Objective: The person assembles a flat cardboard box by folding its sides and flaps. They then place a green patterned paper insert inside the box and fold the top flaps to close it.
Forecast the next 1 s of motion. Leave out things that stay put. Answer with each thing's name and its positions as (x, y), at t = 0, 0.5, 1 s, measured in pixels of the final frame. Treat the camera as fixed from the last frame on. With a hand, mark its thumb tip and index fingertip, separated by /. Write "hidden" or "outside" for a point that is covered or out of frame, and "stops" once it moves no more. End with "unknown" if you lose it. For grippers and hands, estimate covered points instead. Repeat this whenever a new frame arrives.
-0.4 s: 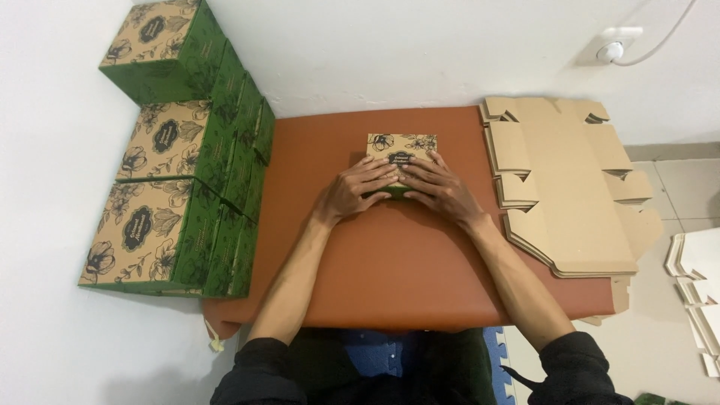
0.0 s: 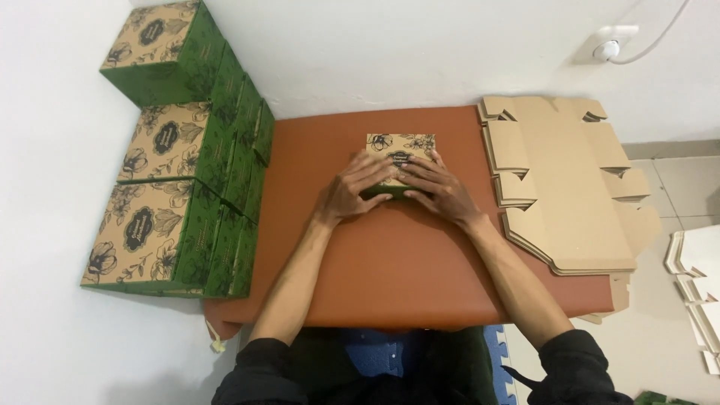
green box with floral kraft lid: (402, 162) (392, 156) (203, 117)
left hand: (393, 196)/(397, 172) (387, 189)/(372, 140) (249, 175)/(197, 142)
right hand: (400, 191)/(397, 179) (417, 176)/(408, 153) (270, 106)/(246, 92)

